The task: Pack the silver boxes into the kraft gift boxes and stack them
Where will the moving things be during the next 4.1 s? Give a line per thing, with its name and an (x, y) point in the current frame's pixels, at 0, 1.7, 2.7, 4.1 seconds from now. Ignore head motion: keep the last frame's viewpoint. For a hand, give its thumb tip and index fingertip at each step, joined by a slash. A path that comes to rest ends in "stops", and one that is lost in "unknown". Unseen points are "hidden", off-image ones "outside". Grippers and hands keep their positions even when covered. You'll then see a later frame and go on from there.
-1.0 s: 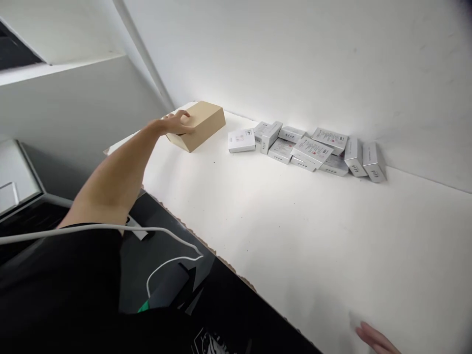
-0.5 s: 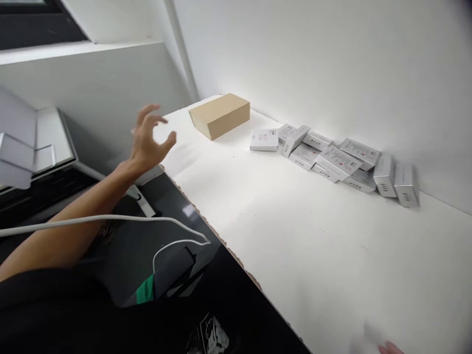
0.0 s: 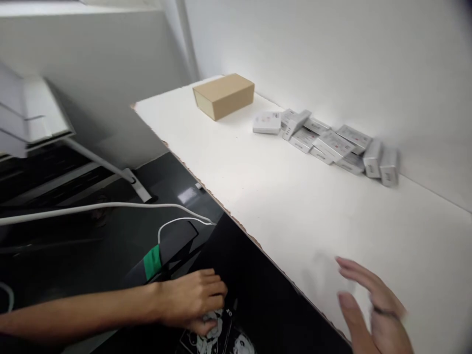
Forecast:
silver box: (334, 145) hidden (355, 240) (338, 233)
silver box: (323, 154) hidden (319, 217) (318, 239)
left hand: (217, 322)/(218, 315) (256, 349)/(261, 321) (288, 332)/(297, 323) (304, 245)/(320, 205)

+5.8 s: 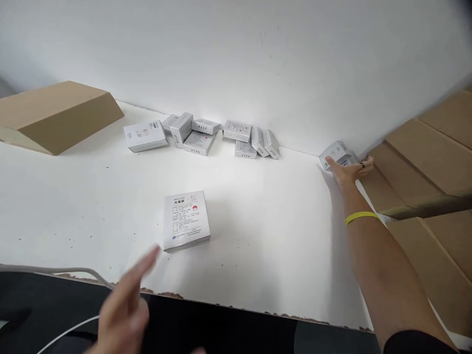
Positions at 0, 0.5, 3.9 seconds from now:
silver box: (333, 154) (315, 194) (192, 215)
silver box: (344, 161) (330, 200) (292, 285)
silver box: (353, 166) (340, 203) (312, 276)
left hand: (188, 335)/(137, 303) (265, 335)/(274, 331) (218, 234)/(185, 215)
right hand: (329, 159)/(365, 156) (318, 204)/(347, 189) (288, 310)/(319, 277)

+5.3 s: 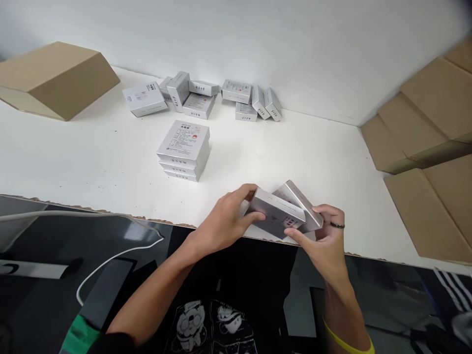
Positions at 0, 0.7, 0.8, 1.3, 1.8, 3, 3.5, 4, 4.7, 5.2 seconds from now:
silver box: (276, 213) (254, 202) (254, 202) (253, 200) (255, 196) (276, 203) (237, 194) (156, 107) (154, 112) (173, 123)
silver box: (299, 204) (309, 199) (310, 199) (302, 206) (330, 193) (296, 215) (257, 180) (182, 122) (178, 130) (166, 133)
left hand: (261, 214)/(259, 195) (236, 211)/(243, 191) (235, 211)/(243, 190) (236, 212)/(241, 189) (236, 211)/(240, 189) (272, 238)/(270, 196) (246, 215)/(216, 180) (177, 143)/(139, 102) (158, 137)/(126, 109) unknown
right hand: (286, 228)/(312, 211) (315, 213)/(324, 192) (321, 209)/(326, 191) (301, 199)/(295, 189) (323, 214)/(363, 212) (280, 226)/(297, 200) (266, 230)/(278, 199) (263, 226)/(265, 211) (261, 228)/(268, 212) (260, 228)/(266, 215)

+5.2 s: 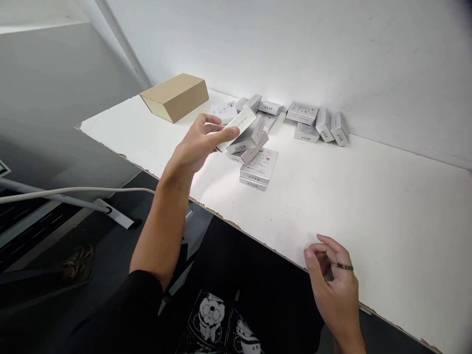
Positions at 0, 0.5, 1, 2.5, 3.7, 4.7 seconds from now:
silver box: (247, 152) (246, 154) hidden (244, 149) (271, 133) (268, 125)
silver box: (247, 131) (259, 141) (273, 152) (258, 140) stops
silver box: (237, 138) (228, 139) (218, 140) (218, 140) (218, 140) (229, 171)

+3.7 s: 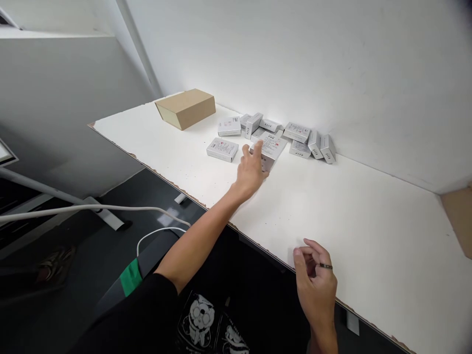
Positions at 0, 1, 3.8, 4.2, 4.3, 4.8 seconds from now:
silver box: (222, 149) (232, 176) (296, 183) stops
silver box: (328, 148) (328, 148) (394, 229) (387, 228) (378, 227) (375, 225)
silver box: (315, 145) (315, 145) (363, 228) (357, 229) stops
left hand: (266, 176)/(262, 144) (222, 189)/(209, 168) unknown
right hand: (295, 249)/(303, 242) (295, 254)/(304, 242) (378, 240)/(408, 244) (429, 241)/(411, 264) (415, 245)/(413, 275) (367, 239)/(390, 221)

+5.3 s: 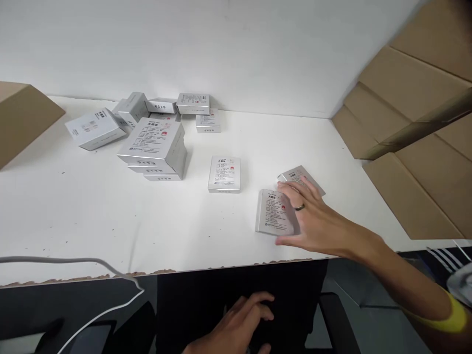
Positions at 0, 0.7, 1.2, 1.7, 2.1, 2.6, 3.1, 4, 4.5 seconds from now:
silver box: (225, 174) (225, 174) (206, 177) (209, 180) stops
silver box: (275, 212) (222, 171) (201, 161) (197, 170) stops
silver box: (301, 181) (301, 181) (301, 181) (277, 174) (262, 169) (211, 151) (222, 155) stops
left hand: outside/(273, 327) outside/(276, 335) (265, 346)/(270, 327) (262, 350)/(269, 325) outside/(271, 333) (253, 347)/(255, 326) (246, 345)/(258, 331) unknown
right hand: (278, 243)/(275, 192) (223, 197)/(217, 166) (205, 185)/(201, 146) unknown

